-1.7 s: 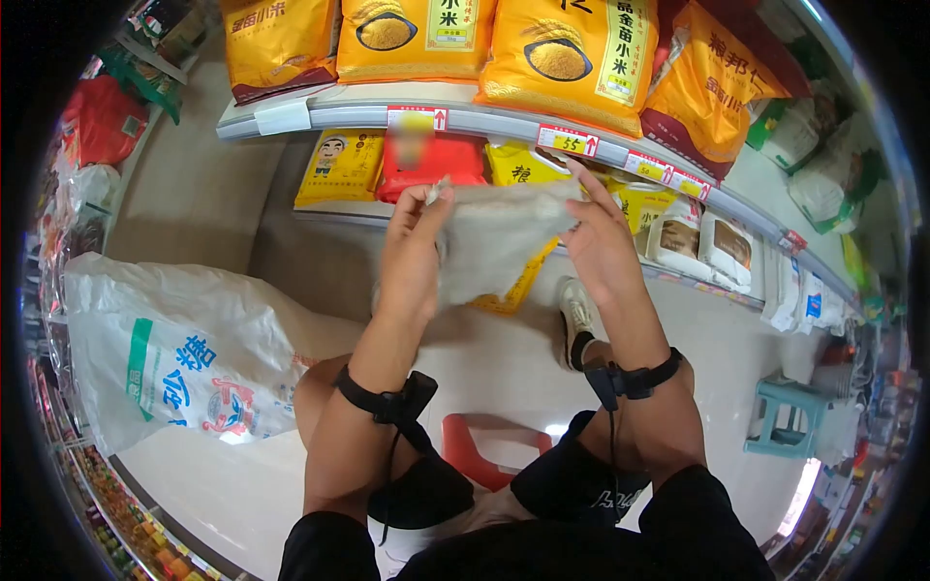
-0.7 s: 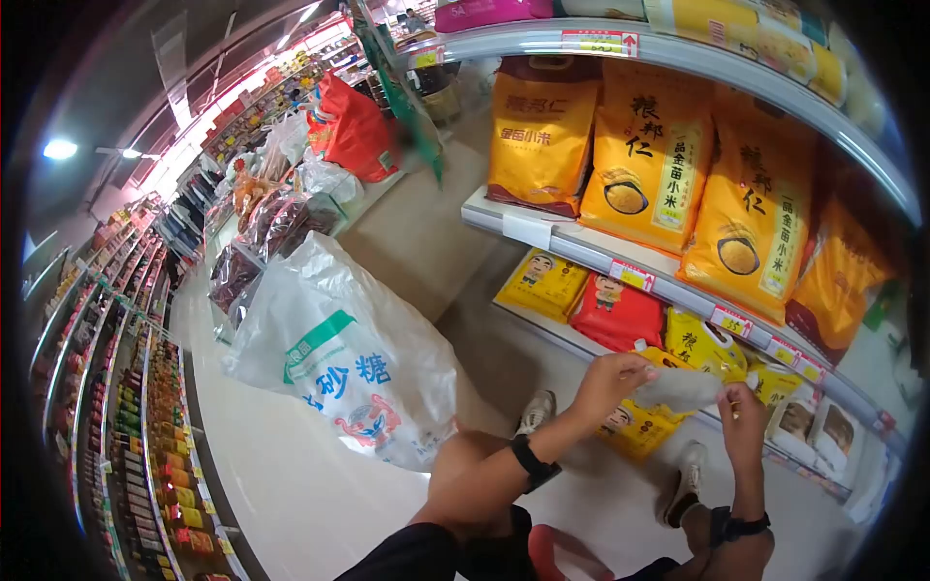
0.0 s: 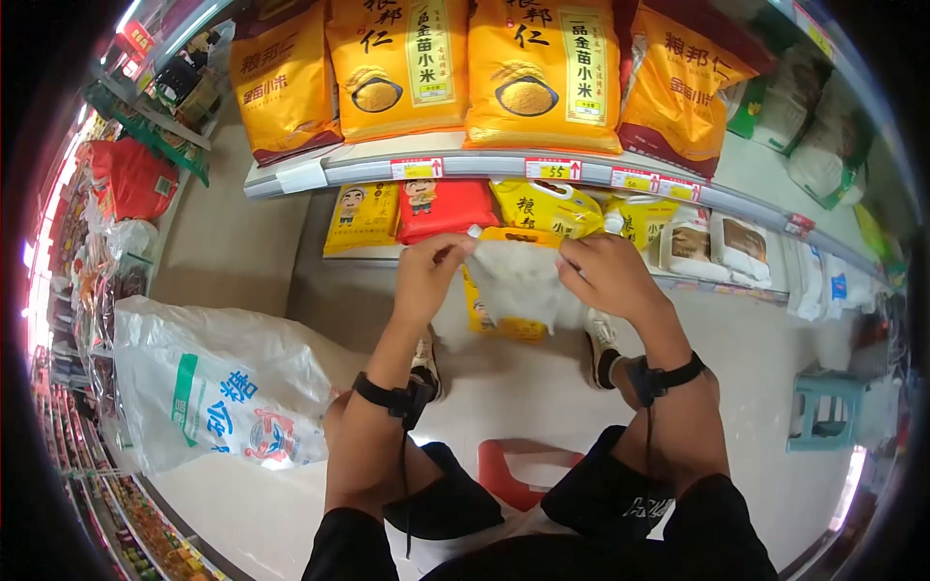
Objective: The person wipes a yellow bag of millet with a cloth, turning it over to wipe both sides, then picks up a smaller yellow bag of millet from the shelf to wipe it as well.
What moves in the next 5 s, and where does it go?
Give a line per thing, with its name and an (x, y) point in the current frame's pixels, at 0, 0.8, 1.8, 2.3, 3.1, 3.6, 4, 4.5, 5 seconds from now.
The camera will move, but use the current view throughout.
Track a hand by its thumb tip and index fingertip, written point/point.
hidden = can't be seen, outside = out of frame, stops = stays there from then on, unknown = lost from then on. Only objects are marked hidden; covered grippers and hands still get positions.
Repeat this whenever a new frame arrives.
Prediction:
light grey cloth: (517, 280) (683, 377) (551, 356) (531, 323) (539, 327) (544, 333) (541, 308) (532, 304) (526, 299)
left hand: (467, 249)/(467, 244) (465, 280)/(464, 279) (563, 392)/(594, 375) (542, 396)/(598, 366) (541, 348)/(559, 293) (558, 359)/(564, 295) (535, 289)/(530, 270) (520, 273)/(509, 270) (511, 276)/(500, 254)
right hand: (564, 267)/(577, 267) (624, 276)/(611, 278) (574, 323)/(544, 304) (525, 319)/(507, 323) (517, 340)/(507, 332) (547, 355)/(535, 350) (524, 307)/(515, 296) (520, 298)/(512, 287) (503, 281)/(484, 275)

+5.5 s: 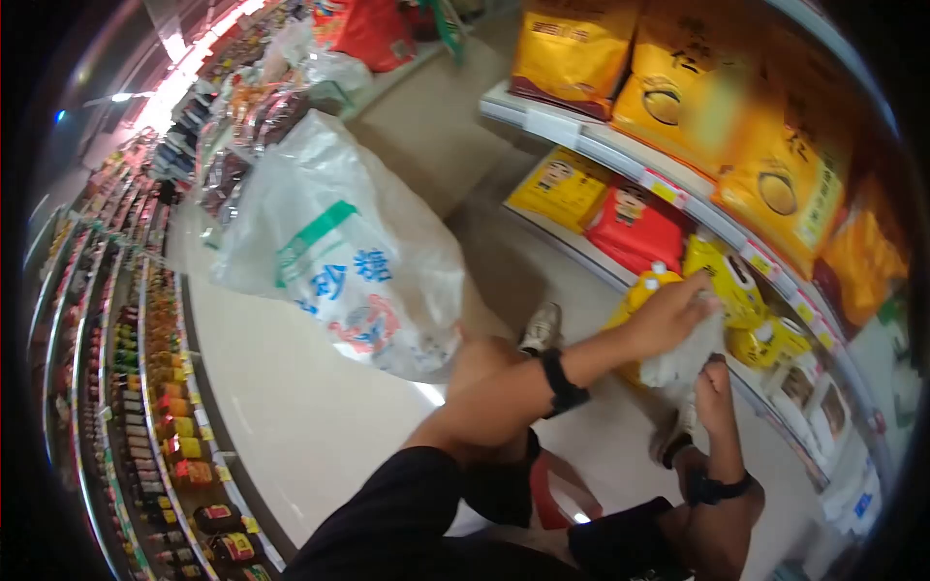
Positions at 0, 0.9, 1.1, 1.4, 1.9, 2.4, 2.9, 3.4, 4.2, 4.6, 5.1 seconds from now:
light grey cloth: (686, 353) (679, 380) (719, 372) (767, 396) (769, 394) (741, 356) (748, 336) (767, 441) hidden hidden outside
yellow millet bag with orange handle and cartoon farmer: (561, 189) (561, 189) (561, 189) (561, 189) (561, 189) (560, 196) (558, 174) (539, 224) (576, 576) (623, 538) (623, 510)
left hand: (715, 303)/(708, 300) (720, 365)/(731, 342) (714, 360)/(720, 344) (605, 260)/(603, 267) (543, 216)/(550, 227) (546, 214)/(553, 230) (537, 166)/(543, 181) (517, 138)/(516, 160) unknown
right hand: (692, 376)/(688, 381) (652, 416)/(680, 371) (716, 393)/(716, 384) (762, 384)/(759, 376) (779, 402)/(798, 389) (757, 357)/(748, 346) (752, 336)/(750, 317) (784, 427)/(757, 412) (671, 580)/(671, 540) (696, 578)/(696, 570) outside

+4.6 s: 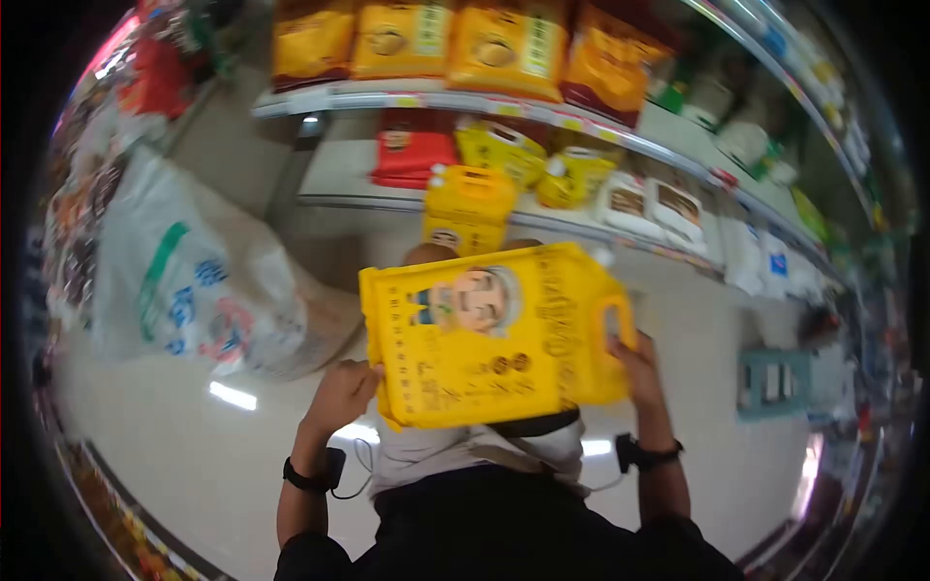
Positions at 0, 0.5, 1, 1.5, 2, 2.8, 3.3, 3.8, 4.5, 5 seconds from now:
light grey cloth: hidden (709, 314) (447, 378) (488, 392) (458, 331) (445, 342) (458, 359) (440, 349) (406, 343) (422, 338)
yellow millet bag with orange handle and cartoon farmer: (497, 337) (484, 320) (475, 305) (475, 305) (480, 298) (491, 308) (491, 308) (478, 314) (486, 319) (485, 318)
left hand: (383, 373)/(371, 390) (358, 317)/(366, 315) (454, 392)/(444, 354) (432, 461)/(421, 417) (449, 349)/(439, 305) (407, 373)/(396, 325) (429, 400)/(434, 359) (429, 395)/(425, 335) (389, 391)/(382, 354) (401, 391)/(385, 344)
right hand: (609, 342)/(606, 339) (725, 306)/(718, 298) (458, 379)/(458, 354) (579, 420)/(558, 401) (478, 349)/(477, 308) (419, 390)/(409, 340) (475, 391)/(458, 358) (452, 397)/(439, 337) (401, 378)/(377, 351) (407, 382)/(387, 348)

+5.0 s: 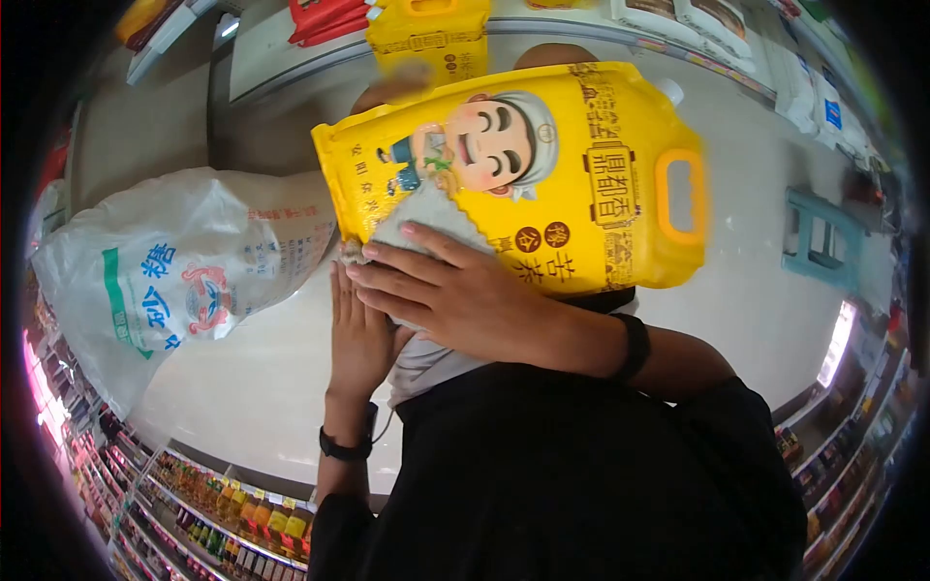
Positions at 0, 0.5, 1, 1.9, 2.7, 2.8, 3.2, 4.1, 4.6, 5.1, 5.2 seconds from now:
light grey cloth: (421, 240) (531, 247) (555, 239) (409, 215) (409, 176) (398, 164) (488, 142) (632, 181) (566, 182) (479, 190) (475, 189)
yellow millet bag with orange handle and cartoon farmer: (511, 184) (496, 188) (499, 184) (521, 198) (563, 214) (561, 206) (553, 203) (518, 185) (508, 190) (521, 186) (521, 188)
left hand: (414, 318)/(371, 264) (539, 302)/(530, 226) (604, 287)/(618, 220) (412, 251)/(340, 179) (395, 157)/(358, 103) (389, 173)/(347, 116) (473, 177)/(458, 88) (421, 232)/(388, 161) (426, 230)/(390, 163) (421, 230)/(397, 155) (419, 231)/(397, 156)
right hand: (416, 321)/(371, 286) (562, 300)/(563, 216) (609, 287)/(632, 213) (453, 281)/(364, 199) (430, 196)/(369, 131) (442, 192)/(373, 129) (544, 179)/(480, 107) (643, 294)/(673, 221) unknown

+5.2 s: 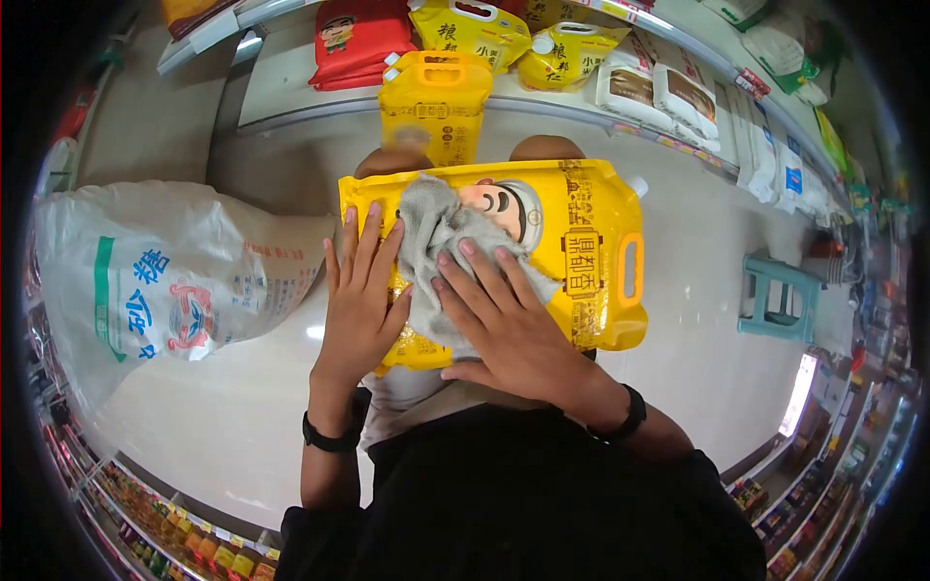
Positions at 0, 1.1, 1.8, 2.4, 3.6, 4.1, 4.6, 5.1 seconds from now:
light grey cloth: (458, 259) (673, 266) (628, 295) (544, 344) hidden hidden hidden (541, 372)
yellow millet bag with orange handle and cartoon farmer: (494, 261) (498, 259) (492, 252) (515, 230) stops
left hand: (407, 288)/(398, 223) (412, 288)/(396, 230) (429, 323)/(406, 252) (467, 374)/(478, 337) unknown
right hand: (452, 361)/(443, 289) (687, 235)/(652, 225) (665, 259)/(664, 257) (587, 358)/(561, 311) unknown

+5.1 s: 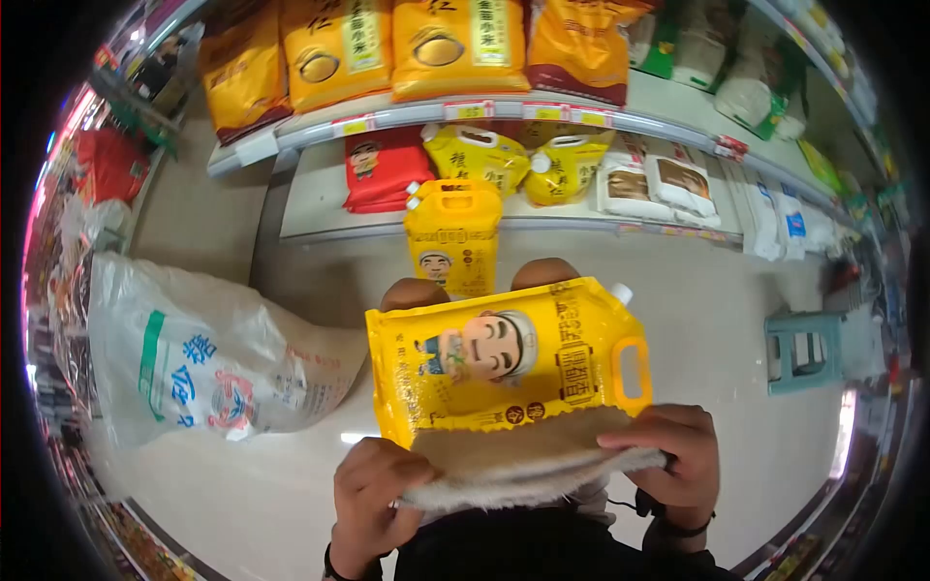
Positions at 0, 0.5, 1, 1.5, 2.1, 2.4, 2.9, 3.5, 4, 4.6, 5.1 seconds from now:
light grey cloth: (526, 458) (480, 412) (480, 391) (501, 422) (374, 416) (321, 409) (312, 395) (320, 495) (364, 428) (456, 506) (478, 467)
yellow millet bag with orange handle and cartoon farmer: (506, 363) (500, 359) (502, 365) (505, 366) (508, 371) (497, 374) (496, 383) (493, 435) (493, 371) stops
left hand: (421, 492)/(425, 471) (417, 434)/(417, 400) (472, 438)/(466, 387) (462, 475)/(476, 437) (349, 426)/(343, 403) (367, 410)/(372, 383) (364, 413)/(369, 387) (321, 466)/(322, 456) (365, 377)/(363, 397) outside (418, 466)/(431, 437)
right hand: (627, 475)/(605, 441) (534, 426)/(524, 382) (494, 430)/(494, 380) (578, 441)/(568, 413) (633, 365)/(641, 341) (629, 367)/(627, 354) (645, 380)/(654, 377) (696, 385)/(705, 401) (618, 298)/(626, 332) (513, 502)/(475, 451) (530, 470)/(515, 437)

